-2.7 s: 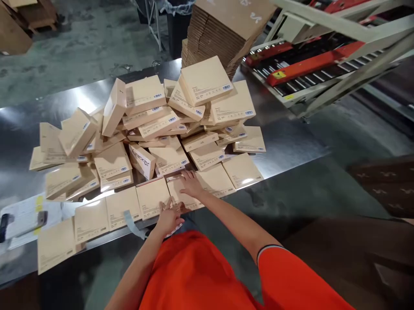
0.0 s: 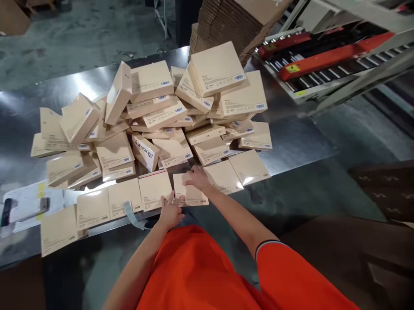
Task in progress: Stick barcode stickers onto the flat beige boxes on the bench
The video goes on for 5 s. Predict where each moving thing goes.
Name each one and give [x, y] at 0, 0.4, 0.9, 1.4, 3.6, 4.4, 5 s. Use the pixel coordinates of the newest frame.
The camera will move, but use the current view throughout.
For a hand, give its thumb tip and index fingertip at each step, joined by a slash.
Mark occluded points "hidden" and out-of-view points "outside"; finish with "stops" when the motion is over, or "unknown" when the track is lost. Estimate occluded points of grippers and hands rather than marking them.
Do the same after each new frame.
flat beige box: [155, 190] [156, 190] [158, 191] [158, 190] [146, 200] stops
flat beige box: [190, 189] [188, 181] [188, 181] [188, 181] [184, 181] [178, 191] [178, 191]
flat beige box: [223, 178] [223, 178] [223, 178] [223, 178] [223, 178] [210, 182] [207, 183]
barcode sticker strip: [133, 217] [131, 221] hidden hidden [109, 234] [164, 221] [165, 219]
left hand: [183, 217]/[180, 221] [160, 214]/[159, 221] [158, 218]/[157, 224] [160, 219]/[157, 225] [118, 224]/[116, 233] [168, 218]/[165, 224] [166, 213]/[165, 221]
right hand: [184, 184]/[188, 174] [165, 186]/[161, 175] [152, 191]/[147, 176] [151, 190]/[148, 178] [187, 194]/[188, 179] [203, 189]/[208, 176] [241, 172]/[246, 165]

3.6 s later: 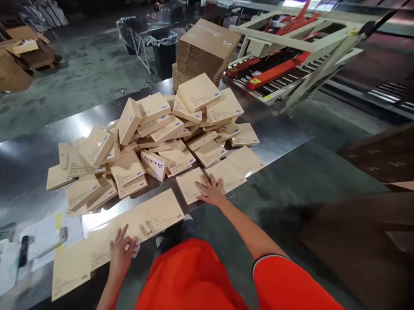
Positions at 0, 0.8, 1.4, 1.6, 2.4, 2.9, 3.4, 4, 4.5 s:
flat beige box: [193, 185] [189, 195] stops
flat beige box: [225, 175] [215, 181] stops
flat beige box: [246, 161] [246, 161] [245, 162] [238, 171] [239, 172] [227, 174] stops
barcode sticker strip: [135, 248] [183, 226] [185, 223] [184, 223] [169, 236] [119, 264] outside outside outside
left hand: [141, 236]/[141, 246] [187, 223]/[186, 229] [184, 217]/[184, 225] [180, 216]/[181, 217] [167, 226]/[168, 225] [105, 255]/[117, 258] outside outside outside
right hand: [199, 196]/[197, 182] [212, 189]/[213, 177] [241, 167]/[243, 160] [232, 178]/[234, 170] [233, 176]/[236, 167] [127, 242]/[128, 231] outside outside outside

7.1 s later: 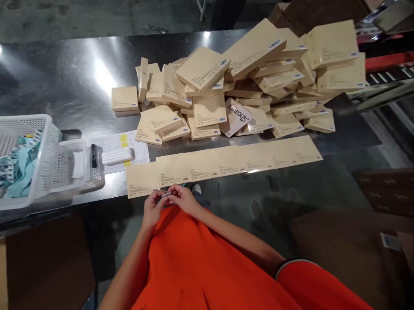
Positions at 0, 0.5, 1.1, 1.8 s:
barcode sticker strip: [166, 196] [180, 199] stops
small barcode sticker: [167, 194] [184, 185] [186, 180] [186, 181]
left hand: [167, 196]/[167, 197] [177, 193]/[177, 203] [178, 192]/[175, 200] [177, 192]/[174, 201]
right hand: [167, 196]/[169, 194] [187, 183]/[187, 186] [188, 179]/[188, 181] [186, 179]/[190, 181]

